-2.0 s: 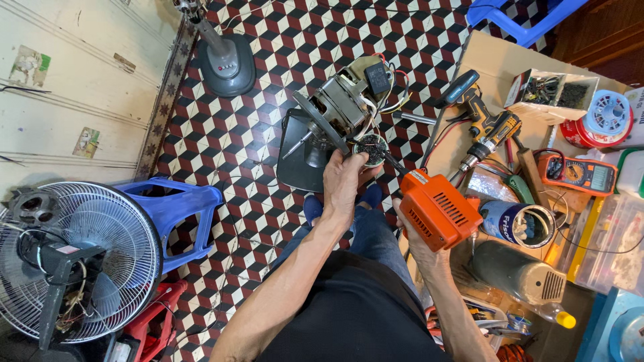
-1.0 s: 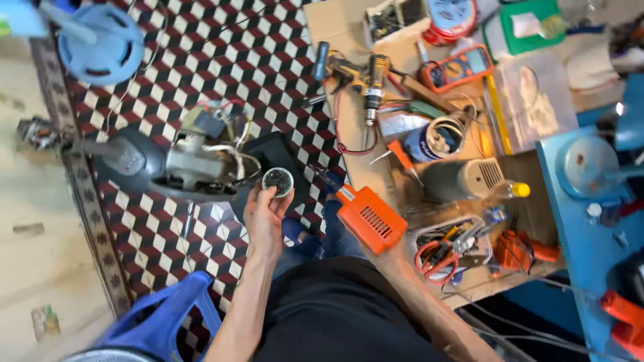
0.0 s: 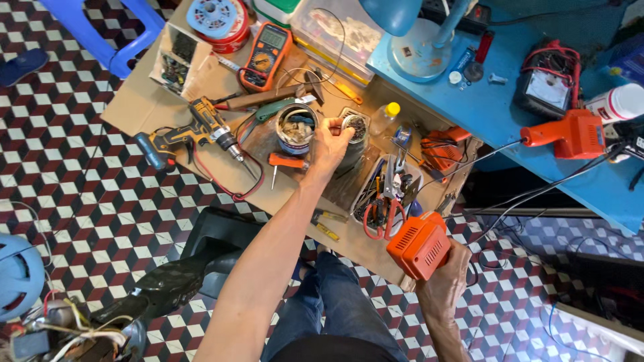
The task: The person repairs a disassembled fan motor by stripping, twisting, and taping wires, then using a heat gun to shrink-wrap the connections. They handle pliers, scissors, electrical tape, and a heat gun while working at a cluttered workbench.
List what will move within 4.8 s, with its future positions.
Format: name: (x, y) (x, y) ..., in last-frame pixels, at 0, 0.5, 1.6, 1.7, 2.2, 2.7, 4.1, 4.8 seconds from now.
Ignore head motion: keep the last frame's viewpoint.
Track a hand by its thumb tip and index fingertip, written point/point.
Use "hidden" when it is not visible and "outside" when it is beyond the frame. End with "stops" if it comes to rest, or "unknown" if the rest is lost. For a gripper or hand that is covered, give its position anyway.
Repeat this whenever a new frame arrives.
orange soldering gun: (420, 246) (451, 164) (380, 174) (380, 174) (391, 181) (386, 193) (321, 230) hidden
small round flux tin: (352, 128) (343, 145) stops
black stand fan with exposed motor and wires: (70, 347) (70, 347) (70, 347) (70, 347) (70, 347) (70, 347) (70, 347) (86, 326)
left hand: (350, 130)/(340, 124) (321, 173)/(312, 163) (267, 266)/(270, 263) (265, 267)/(268, 264) (274, 258)/(275, 256) (276, 255)/(277, 251) (178, 310)/(184, 294) (143, 311)/(154, 299)
right hand: (420, 249)/(442, 242) (451, 174)/(476, 168) (360, 186)/(365, 185) (360, 185)/(367, 183) (370, 193)/(379, 182) (391, 207)/(410, 190) (152, 251)/(152, 252) (146, 281)/(147, 284)

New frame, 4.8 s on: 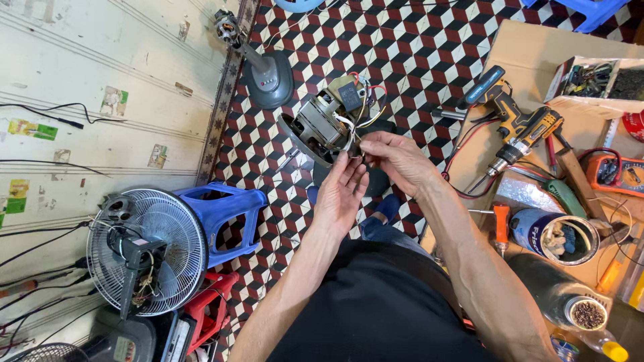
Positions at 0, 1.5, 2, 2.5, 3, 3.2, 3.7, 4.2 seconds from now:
black stand fan with exposed motor and wires: (322, 121) (320, 118) (314, 113) (305, 120) (309, 119) (307, 121) (298, 117) (281, 98)
left hand: (341, 156)/(351, 157) (351, 157)/(356, 157) (346, 160)/(352, 161) (311, 180)/(280, 168) (342, 159)/(317, 148) (338, 153)/(314, 144) (324, 153)/(302, 139) (304, 136)/(291, 116)
right hand: (367, 144)/(362, 142) (376, 139)/(374, 135) (373, 136)/(370, 129) (375, 114)/(368, 98) (380, 105)/(372, 90) (378, 108)/(370, 94) (372, 111)/(364, 99) (363, 104)/(357, 84)

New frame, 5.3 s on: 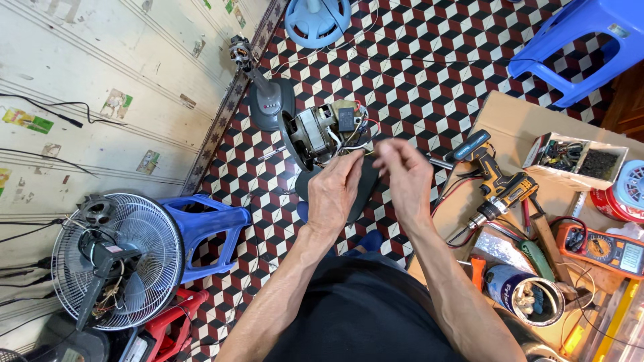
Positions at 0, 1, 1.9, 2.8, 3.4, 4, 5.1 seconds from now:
black stand fan with exposed motor and wires: (314, 132) (315, 124) (314, 126) (313, 123) (318, 124) (323, 127) (367, 150)
left hand: (359, 163)/(360, 150) (360, 167)/(360, 155) (361, 169)/(361, 157) (360, 166)/(359, 155) (363, 165)/(362, 155) (369, 161)/(365, 144) (445, 171)/(444, 172)
right hand: (383, 147)/(378, 144) (380, 133)/(383, 121) (371, 117)/(365, 104) (374, 103)/(372, 118) (391, 107)/(392, 107) (409, 161)/(406, 153) (458, 184)/(458, 183)

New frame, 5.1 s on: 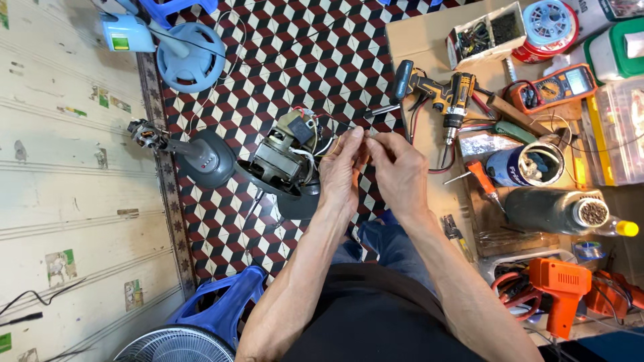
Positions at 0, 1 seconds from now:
black stand fan with exposed motor and wires: (279, 158) (260, 156)
left hand: (357, 135)/(357, 136) (323, 159)/(327, 148)
right hand: (370, 142)/(371, 140) (440, 242)/(451, 231)

